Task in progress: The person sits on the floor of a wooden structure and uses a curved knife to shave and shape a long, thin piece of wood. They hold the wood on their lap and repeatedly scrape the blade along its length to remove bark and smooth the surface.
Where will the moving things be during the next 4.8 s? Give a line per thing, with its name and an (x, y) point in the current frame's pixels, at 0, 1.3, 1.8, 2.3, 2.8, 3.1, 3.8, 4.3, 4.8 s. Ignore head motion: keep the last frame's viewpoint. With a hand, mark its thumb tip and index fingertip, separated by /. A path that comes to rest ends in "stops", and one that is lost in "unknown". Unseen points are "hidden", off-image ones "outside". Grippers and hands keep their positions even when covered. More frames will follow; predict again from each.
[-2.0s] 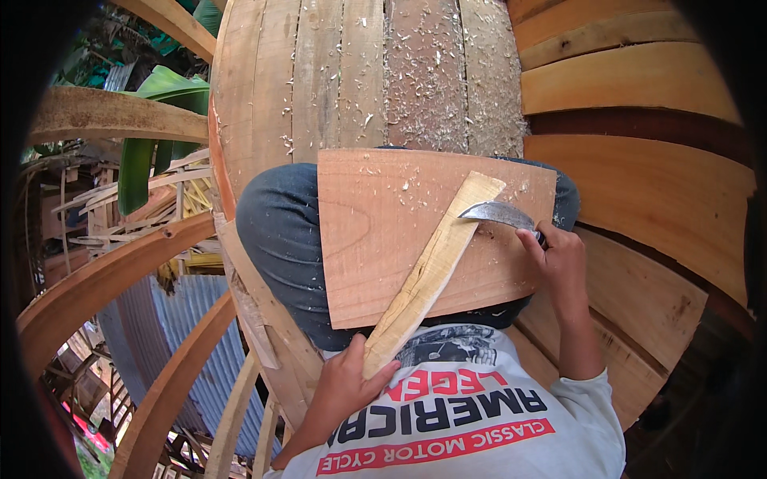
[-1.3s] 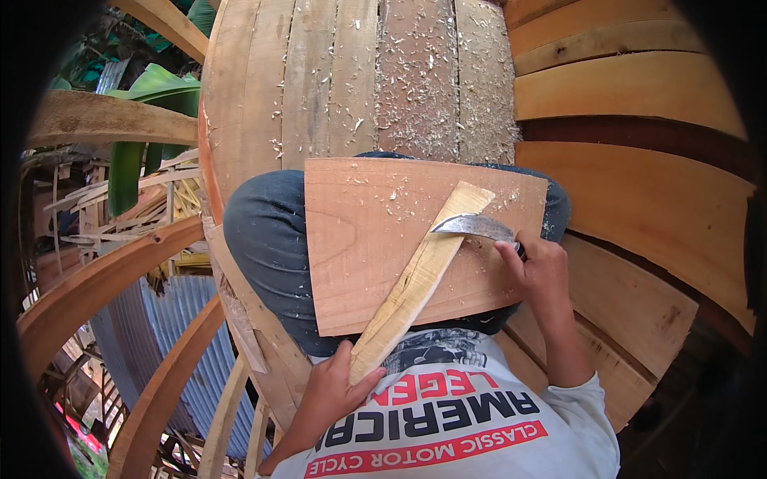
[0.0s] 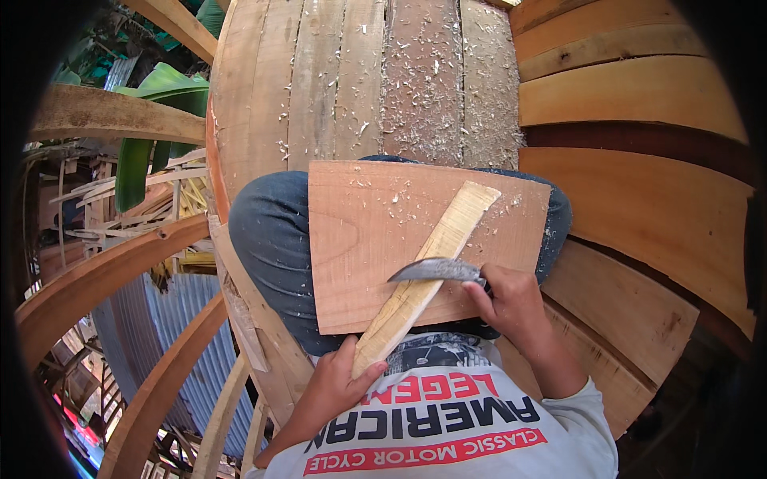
long thin piece of wood: (428, 269) (439, 273) (431, 275) (417, 272) (435, 204) (461, 96) (470, 286) (462, 261) (478, 226)
curved knife: (457, 271) (458, 283) (458, 279) (493, 232) (457, 270) (487, 260) (595, 224) (612, 217) (618, 204)
left hand: (385, 362)/(362, 352) (390, 360)/(374, 355) (387, 360)/(374, 351) (374, 369)/(369, 358) (414, 365)/(386, 335) (461, 301)/(446, 260) (529, 253)/(507, 181) (547, 252)/(536, 198) (385, 307)/(366, 269)
right hand: (467, 280)/(489, 286) (484, 266)/(509, 273) (499, 245)/(518, 255) (495, 249)/(508, 264) (464, 290)/(484, 283) (480, 284)/(487, 285) (561, 243)/(558, 259) (577, 204)/(570, 199) (590, 188)/(582, 187)

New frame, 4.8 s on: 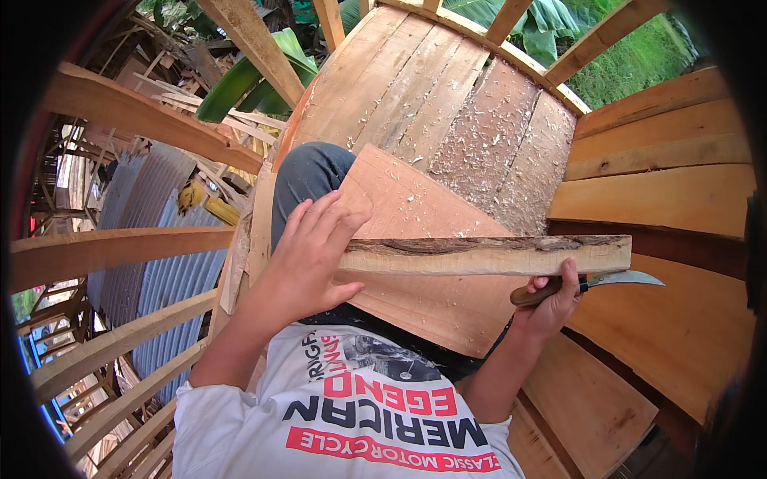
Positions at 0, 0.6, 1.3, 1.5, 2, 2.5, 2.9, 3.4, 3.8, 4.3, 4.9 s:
long thin piece of wood: (467, 256) (487, 201) (508, 244) (512, 212) (536, 233) (555, 239) (555, 230) (548, 241) (545, 217) (536, 227) (530, 228)
curved knife: (597, 280) (451, 295) (604, 252) (470, 287) (533, 269) (513, 283) (525, 266) (493, 277) (515, 263) (496, 269) (536, 240)
left hand: (363, 275)/(366, 228) (377, 301)/(373, 288) (400, 335)/(394, 315) (416, 317)/(415, 293) (421, 342)/(420, 324) (421, 340)/(422, 326) (424, 335)/(422, 321) (407, 335)/(406, 323) (406, 325)/(409, 308) (401, 334)/(405, 319) (387, 336)/(398, 322)
right hand: (574, 257)/(568, 258) (434, 303)/(462, 318) (595, 263)/(579, 292) (450, 296)/(483, 308) (519, 272)/(541, 291) (493, 281)/(509, 295) (513, 279)/(525, 286) (512, 274)/(522, 281) (487, 284)/(503, 297) (482, 281)/(504, 295) (513, 252)/(521, 273)

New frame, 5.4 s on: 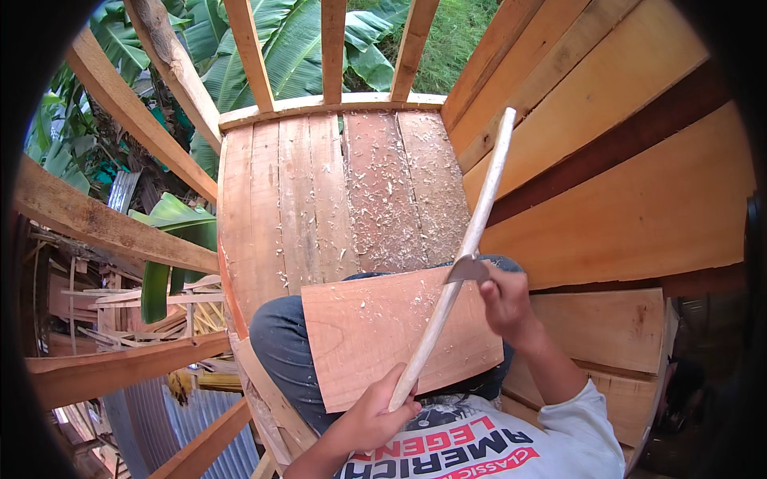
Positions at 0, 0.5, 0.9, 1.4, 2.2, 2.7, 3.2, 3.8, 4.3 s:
long thin piece of wood: (464, 257) (458, 254) (469, 259) (466, 262) (449, 265) (442, 261) (448, 262) (452, 274) (440, 274)
curved knife: (475, 271) (489, 225) (439, 339) (436, 348) (469, 250) (465, 246) (487, 220) (443, 315) (437, 325)
left hand: (418, 401)/(414, 387) (411, 409)/(412, 394) (411, 412)/(416, 396) (411, 409)/(413, 389) (403, 409)/(407, 390) (402, 408)/(405, 391) (399, 414)/(404, 395) (389, 416)/(392, 398) (381, 411)/(374, 381)
right hand: (463, 293)/(484, 295) (478, 253)/(488, 270) (447, 337)/(464, 333) (448, 326)/(466, 320) (450, 311)/(467, 311) (461, 284)/(468, 295) (480, 249)/(488, 270) (453, 312)/(469, 312) (448, 320)/(467, 321)

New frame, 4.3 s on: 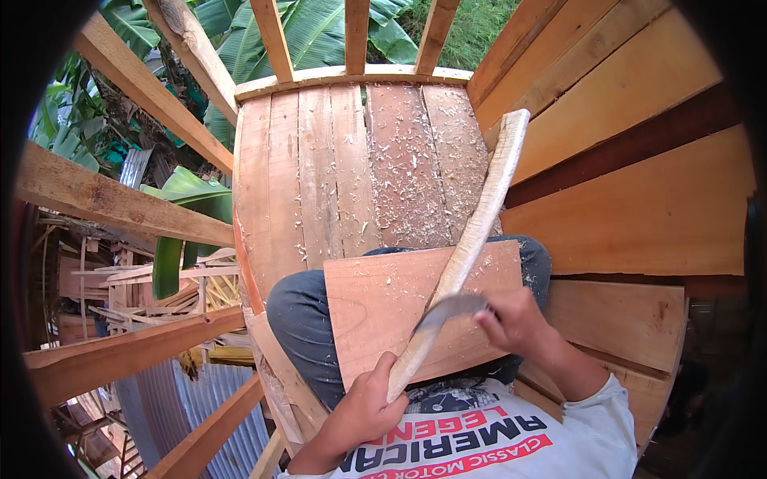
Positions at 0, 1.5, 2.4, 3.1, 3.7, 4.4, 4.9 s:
long thin piece of wood: (466, 251) (466, 247) (468, 250) (465, 256) (466, 258) (427, 251) (430, 226)
curved knife: (463, 305) (471, 292) (445, 345) (480, 268) (450, 323) (456, 296) (429, 315)
left hand: (401, 393)/(394, 362) (408, 391)/(403, 367) (409, 392)/(403, 367) (414, 395)/(409, 367) (414, 397)/(408, 373) (424, 387)/(423, 368) (431, 360)/(425, 343)
right hand: (475, 301)/(493, 303) (468, 311)/(489, 310) (464, 309)/(482, 307) (467, 305)/(491, 302) (496, 256)/(503, 274) (437, 318)/(448, 327) (439, 319)/(447, 319)

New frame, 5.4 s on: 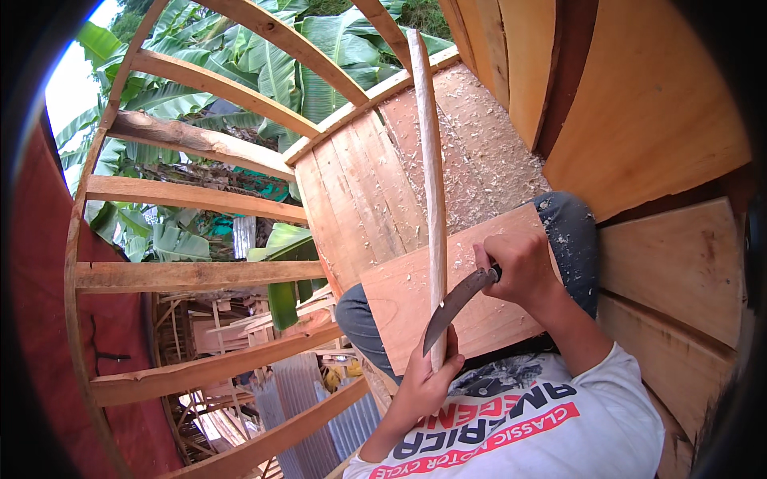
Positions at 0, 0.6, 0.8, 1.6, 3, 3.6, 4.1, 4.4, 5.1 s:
long thin piece of wood: (436, 218) (431, 228) (437, 229) (448, 235) (349, 244) (347, 246) (410, 240) (402, 280) (439, 234)
curved knife: (467, 289) (455, 301) (464, 291) (466, 271) (443, 201) (522, 235) (595, 195) (606, 185) (488, 281)
left hand: (460, 358)/(458, 335) (456, 356)/(451, 337) (466, 355)/(459, 337) (475, 361)/(469, 342) (409, 337)/(399, 327) (450, 281)/(444, 262) (427, 306)/(405, 289) (356, 291)/(341, 274) (448, 343)/(441, 336)
right hand: (481, 252)/(493, 262) (469, 281)/(483, 288) (476, 261)/(490, 271) (480, 240)/(492, 249) (445, 211)/(467, 221) (493, 288)/(520, 293) (548, 249)/(579, 243) (568, 237)/(594, 229) (476, 298)/(514, 284)

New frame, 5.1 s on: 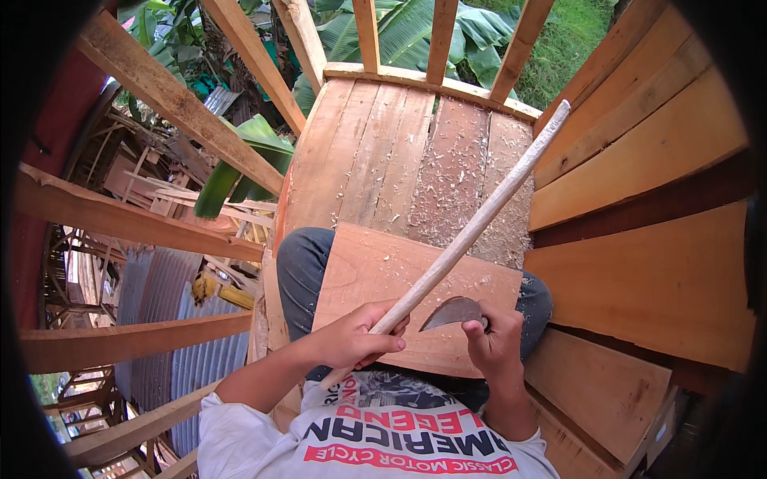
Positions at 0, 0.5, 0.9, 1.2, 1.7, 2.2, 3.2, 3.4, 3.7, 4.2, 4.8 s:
long thin piece of wood: (459, 245) (470, 245) (459, 281) (444, 243) (464, 295) (435, 259) (398, 243) (421, 237) (429, 265) (438, 271) (478, 286)
curved knife: (466, 311) (472, 283) (576, 215) (442, 291) (579, 201) (447, 278) (495, 235) (469, 271) (463, 256) (480, 260) (493, 292)
left hand: (404, 345)/(397, 334) (407, 363)/(411, 344) (389, 386)/(396, 368) (388, 360)/(395, 339) (386, 385)/(400, 360) (387, 375)/(388, 357) (358, 367)/(357, 351) (379, 347)/(370, 336) (379, 368)/(376, 357) (381, 379)/(380, 367) (386, 370)/(384, 351)
right hand: (456, 321)/(478, 326) (455, 297)/(501, 295) (545, 226)/(550, 254) (431, 304)/(474, 303) (536, 217)/(546, 248) (467, 260)/(497, 272) (501, 239)/(507, 270) (457, 279)/(472, 295) (475, 254)/(493, 272) (496, 264)/(503, 284) (490, 296)/(503, 302)

